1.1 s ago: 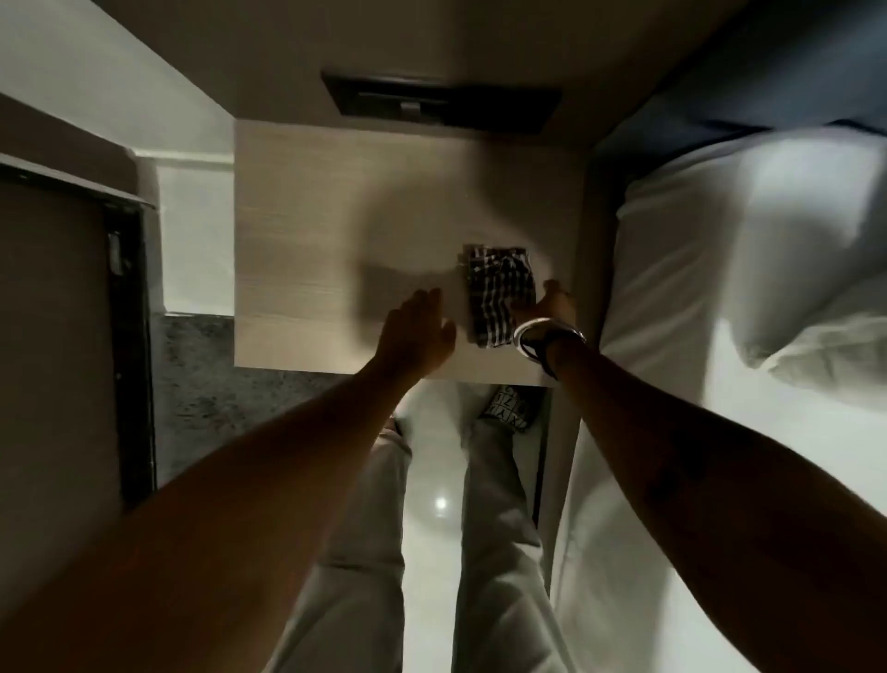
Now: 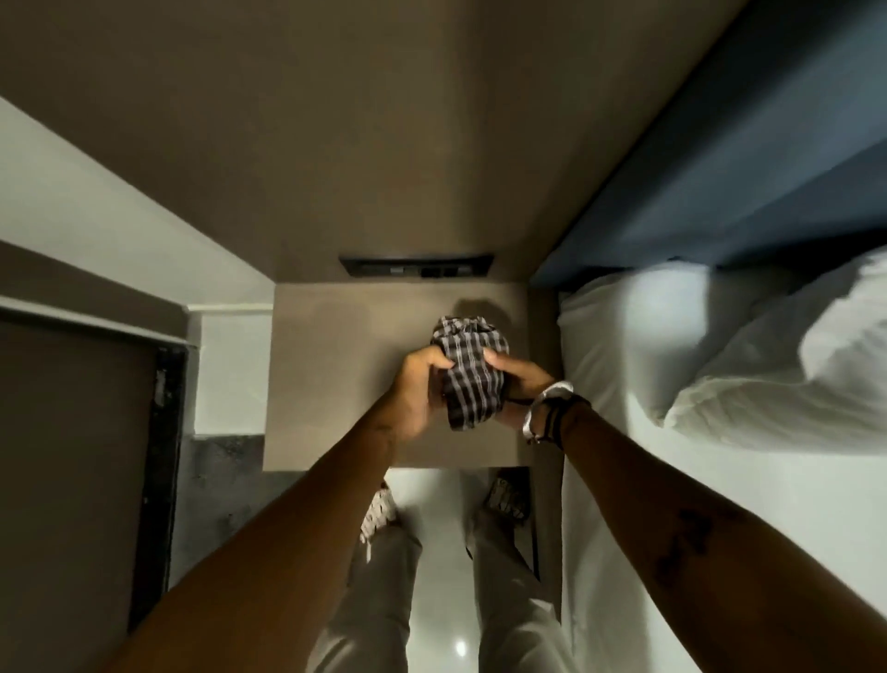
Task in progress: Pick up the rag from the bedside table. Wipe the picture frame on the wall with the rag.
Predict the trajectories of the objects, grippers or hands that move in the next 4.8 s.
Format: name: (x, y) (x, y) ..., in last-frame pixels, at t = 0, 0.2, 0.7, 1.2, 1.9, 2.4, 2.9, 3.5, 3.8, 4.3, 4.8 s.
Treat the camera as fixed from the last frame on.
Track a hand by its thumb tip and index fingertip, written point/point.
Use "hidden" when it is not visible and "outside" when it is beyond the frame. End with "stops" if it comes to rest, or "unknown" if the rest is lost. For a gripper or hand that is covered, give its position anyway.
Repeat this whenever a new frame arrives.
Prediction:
black and white checkered rag: (470, 370) (513, 351) hidden hidden hidden hidden hidden hidden hidden hidden hidden
left hand: (451, 366)/(472, 357) (485, 338)/(516, 331) unknown
right hand: (475, 359)/(459, 363) (508, 339)/(477, 325) unknown

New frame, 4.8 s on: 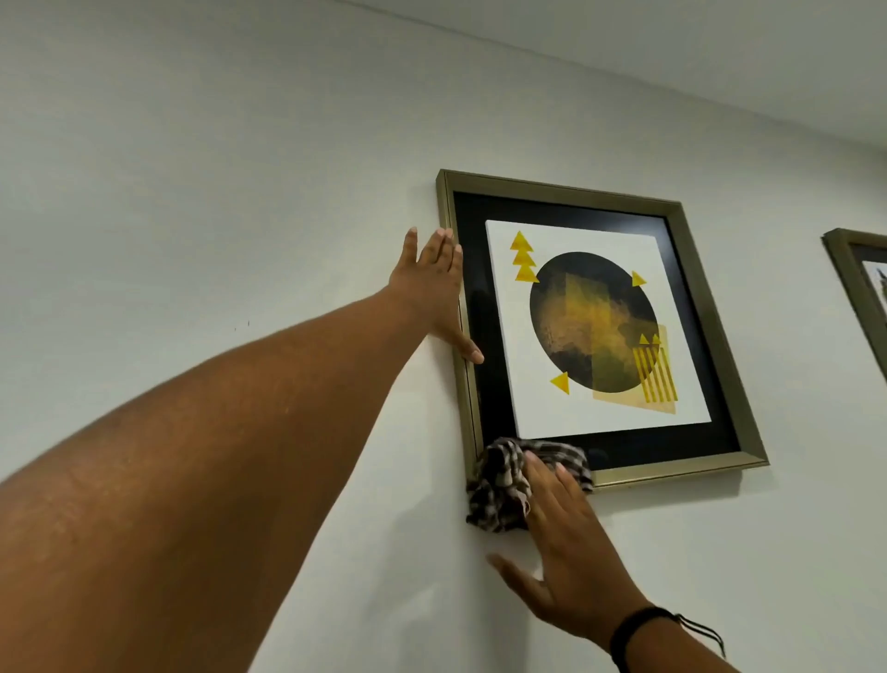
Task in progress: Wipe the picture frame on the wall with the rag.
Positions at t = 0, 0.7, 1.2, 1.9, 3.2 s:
black and white checkered rag: (521, 480) (581, 466) (541, 478) (576, 470) (489, 348)
left hand: (481, 357)/(454, 240) (484, 355)/(455, 240) (483, 355)/(453, 239) (482, 357)/(457, 240) (491, 287)/(457, 241)
right hand: (488, 549)/(506, 464) (522, 464)/(558, 460) (516, 517)/(534, 461) (516, 497)/(541, 493) (430, 382)/(472, 325)

